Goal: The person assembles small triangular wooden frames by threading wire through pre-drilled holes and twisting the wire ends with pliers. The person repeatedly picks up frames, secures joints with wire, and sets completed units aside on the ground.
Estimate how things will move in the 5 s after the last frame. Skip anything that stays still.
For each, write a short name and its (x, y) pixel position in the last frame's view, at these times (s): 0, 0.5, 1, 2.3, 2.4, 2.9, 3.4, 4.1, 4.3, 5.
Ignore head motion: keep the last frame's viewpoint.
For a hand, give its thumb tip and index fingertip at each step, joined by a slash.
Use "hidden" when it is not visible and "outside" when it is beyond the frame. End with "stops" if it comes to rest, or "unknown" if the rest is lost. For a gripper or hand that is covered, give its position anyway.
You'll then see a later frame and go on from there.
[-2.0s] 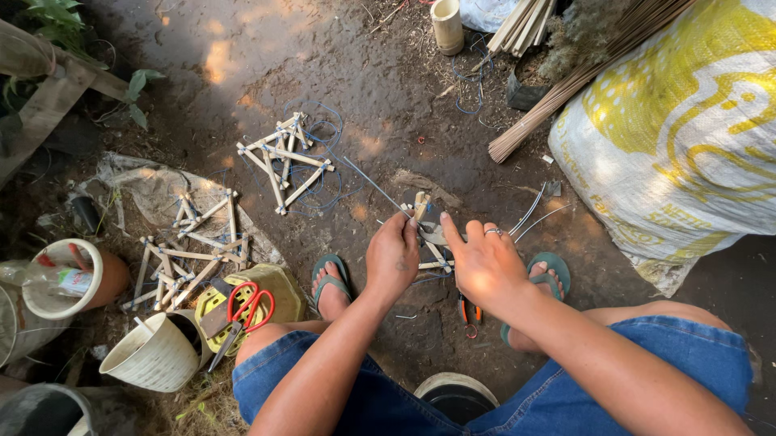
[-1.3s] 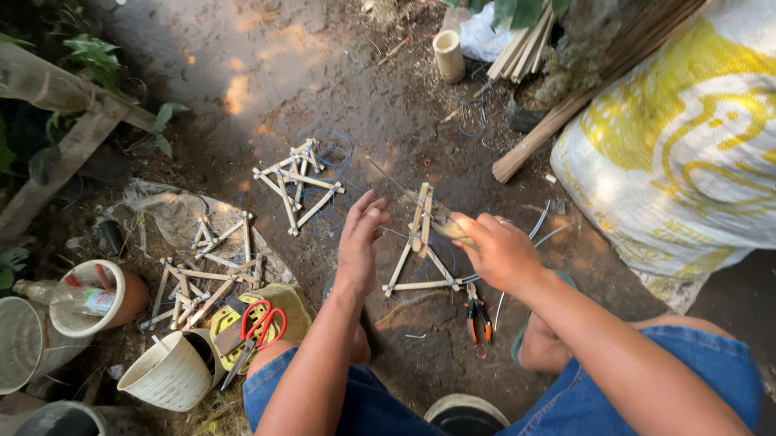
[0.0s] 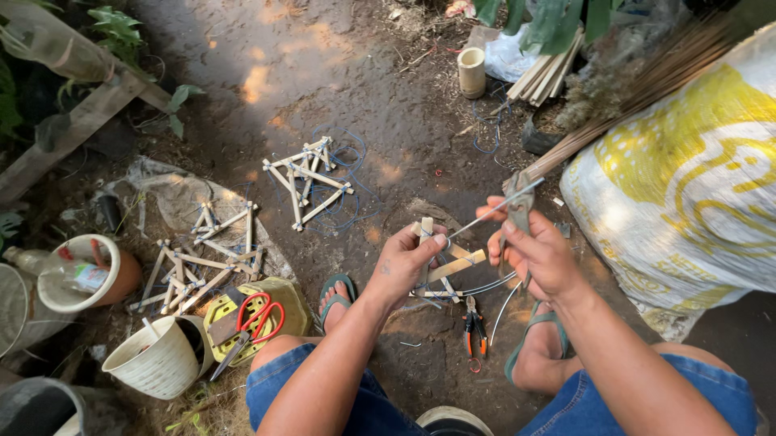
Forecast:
triangular wooden frame: (444, 252) (450, 249) (446, 246) (418, 232) (411, 225) (407, 232) (417, 248) (417, 246) (418, 242) (463, 293)
grey metal pliers: (520, 208) (538, 211) (527, 222) (531, 233) (524, 227) (460, 248) (455, 255) (452, 264) (461, 242) (518, 238)
length of metal wire: (485, 216) (493, 229) (486, 233) (459, 231) (453, 222) (427, 186) (427, 186) (428, 189) (420, 183) (453, 234)
left hand: (441, 239)/(444, 234) (453, 242)/(446, 238) (446, 230)/(442, 238) (417, 209)/(421, 209) (402, 201)/(407, 203) (392, 204)/(415, 216) (411, 222)/(436, 233) (415, 230)/(410, 227) (415, 225)/(405, 223) (427, 232)/(452, 231)
right hand: (511, 227)/(495, 203) (505, 228)/(503, 227) (496, 231)/(496, 232) (502, 240)/(496, 221) (502, 239)/(493, 226) (441, 268)/(439, 253) (430, 276)/(438, 242) (439, 281)/(436, 255) (448, 260)/(444, 250) (500, 262)/(492, 261)

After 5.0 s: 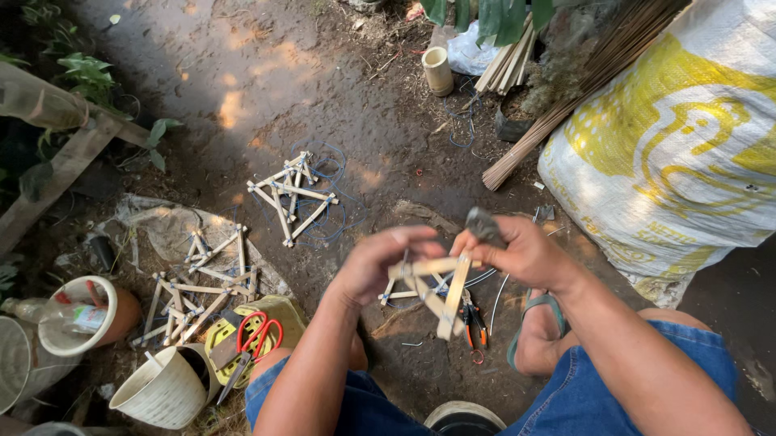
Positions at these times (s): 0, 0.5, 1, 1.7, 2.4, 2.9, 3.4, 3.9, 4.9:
triangular wooden frame: (441, 288) (437, 264) (415, 250) (418, 253) (412, 251) (410, 254) stops
grey metal pliers: (485, 229) (462, 237) (462, 265) (452, 266) (437, 266) (434, 270) (454, 279) (446, 282) (431, 285)
length of metal wire: (426, 234) (454, 269) (438, 265) (441, 275) (426, 277) (427, 279) (422, 260) (420, 268) (411, 279)
left hand: (399, 235)/(424, 231) (444, 263)/(440, 245) (423, 256)/(411, 227) (423, 263)/(418, 230) (407, 246)/(406, 229) (409, 247)/(412, 240) (397, 235)/(402, 216) (400, 238)/(405, 219) (396, 243)/(400, 232)
right hand: (471, 254)/(464, 254) (458, 252)/(448, 238) (466, 286)/(454, 291) (455, 285)/(448, 282) (441, 285)/(450, 287) (437, 285)/(446, 286) (462, 299)/(435, 286) (445, 300)/(431, 301) (432, 302)/(428, 296)

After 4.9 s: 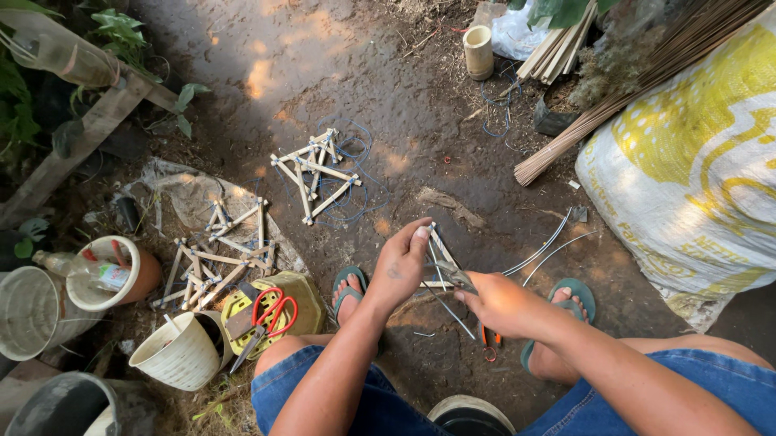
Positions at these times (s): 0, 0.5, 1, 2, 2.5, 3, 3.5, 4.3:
triangular wooden frame: (439, 248) (429, 248) (447, 251) (428, 223) (421, 218) (433, 220) (446, 233) (417, 219)
grey metal pliers: (457, 277) (451, 271) (493, 254) (489, 238) (466, 242) (515, 201) (519, 185) (515, 204)
length of metal wire: (438, 269) (436, 277) (452, 257) (444, 209) (441, 187) (463, 229) (478, 211) (455, 179)
left hand: (426, 230)/(431, 219) (431, 232)/(431, 225) (432, 219)/(440, 219) (413, 205)/(409, 204) (395, 199)/(405, 206) (438, 226)/(427, 222) (479, 246)/(446, 222) (455, 228)/(418, 206)
right hand: (457, 295)/(453, 288) (454, 287)/(460, 288) (467, 266)/(468, 258) (475, 245)/(469, 234) (463, 270)/(454, 255) (481, 216)/(488, 208) (491, 211)/(492, 199) (508, 218)/(494, 204)

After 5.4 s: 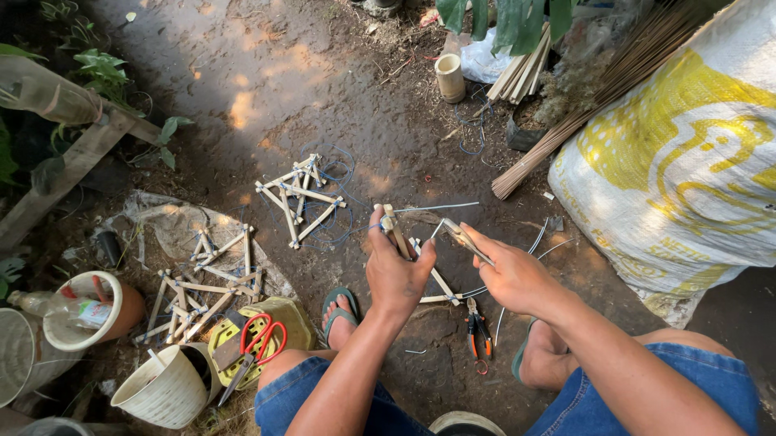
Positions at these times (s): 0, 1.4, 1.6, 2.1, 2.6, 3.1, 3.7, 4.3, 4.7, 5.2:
grey metal pliers: (468, 242) (462, 244) (462, 244) (461, 242) (457, 239) (453, 245) (455, 250) (451, 253) (459, 244) (468, 275)
length of metal wire: (436, 208) (432, 214) (433, 213) (434, 212) (436, 216) (436, 226) (442, 235) (439, 240) (430, 222) (427, 207)
left hand: (429, 244)/(374, 209) (427, 248)/(374, 211) (427, 249)/(375, 211) (427, 247)/(374, 211) (430, 252)/(378, 214) (428, 259)/(384, 220) (429, 274)/(394, 230) (431, 279)/(393, 236) (422, 264)/(377, 224) (423, 252)/(371, 217)
right hand: (484, 267)/(465, 224) (477, 268)/(461, 230) (475, 268)/(461, 229) (475, 267)/(461, 230) (465, 251)/(472, 265) (461, 252)/(476, 274) (463, 257)/(485, 277) (455, 266)/(481, 262) (489, 260)/(491, 251) (479, 290)/(445, 283)

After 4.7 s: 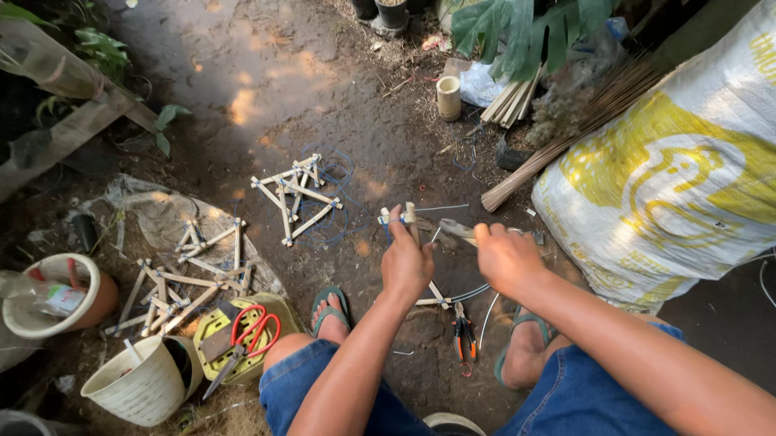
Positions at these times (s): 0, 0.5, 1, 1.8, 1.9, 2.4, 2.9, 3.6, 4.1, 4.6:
triangular wooden frame: (405, 222) (399, 212) (404, 212) (410, 217) (412, 215) (416, 216) (417, 221) (418, 232) (417, 230) (394, 218)
grey metal pliers: (460, 231) (477, 249) (474, 244) (475, 242) (478, 243) (480, 246) (473, 249) (463, 255) (460, 255) (515, 209)
length of metal wire: (436, 210) (441, 192) (450, 198) (453, 205) (453, 208) (456, 215) (454, 219) (453, 225) (452, 227) (433, 202)
left hand: (428, 245)/(390, 207) (434, 231)/(392, 196) (438, 235)/(402, 204) (438, 241)/(407, 204) (434, 239)/(409, 202) (432, 245)/(413, 206) (430, 250)/(412, 213) (429, 257)/(414, 215) (431, 257)/(414, 216) (415, 233)/(407, 211)
right hand: (485, 246)/(487, 238) (487, 260)/(454, 257) (484, 255)/(456, 254) (478, 254)/(465, 265) (478, 257)/(467, 266) (482, 260)/(475, 270) (474, 265)/(472, 274) (464, 267)/(472, 272) (464, 268)/(470, 270) (497, 232)/(491, 223)

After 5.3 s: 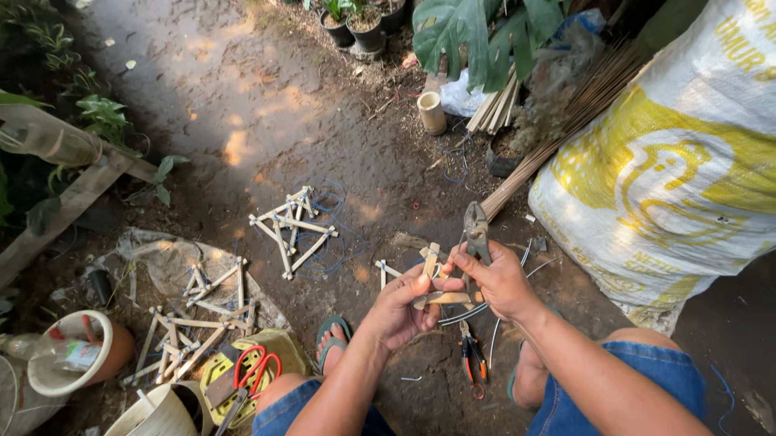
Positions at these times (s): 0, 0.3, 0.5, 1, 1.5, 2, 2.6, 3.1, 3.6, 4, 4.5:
triangular wooden frame: (436, 280) (402, 259) (413, 258) (444, 250) (449, 273) (446, 270) (462, 321) (460, 336) (438, 307) (421, 318) (418, 331)
grey metal pliers: (475, 235) (493, 230) (469, 238) (478, 226) (474, 243) (471, 240) (458, 260) (464, 280) (493, 240) (453, 288) (449, 301)
length of metal wire: (430, 233) (435, 231) (444, 233) (447, 241) (450, 248) (442, 268) (434, 290) (427, 316) (429, 291) (417, 287) (419, 301)
left hand: (424, 281)/(444, 267) (428, 271)/(408, 252) (434, 268)/(406, 241) (392, 263)/(387, 267) (451, 295)/(436, 250) (448, 292)/(441, 259) (447, 290)/(448, 296) (460, 325)/(470, 282) (433, 286)/(436, 261) (417, 293)/(431, 277) (413, 290)/(414, 305)
right hand: (459, 256)/(455, 255) (472, 244)/(462, 239) (447, 262)/(450, 256) (465, 249)/(469, 247) (461, 269)/(462, 267) (458, 265)/(460, 264) (460, 288)/(459, 287) (446, 293)/(444, 289) (476, 260)/(465, 253) (467, 306)/(443, 275) (471, 315)/(442, 284)

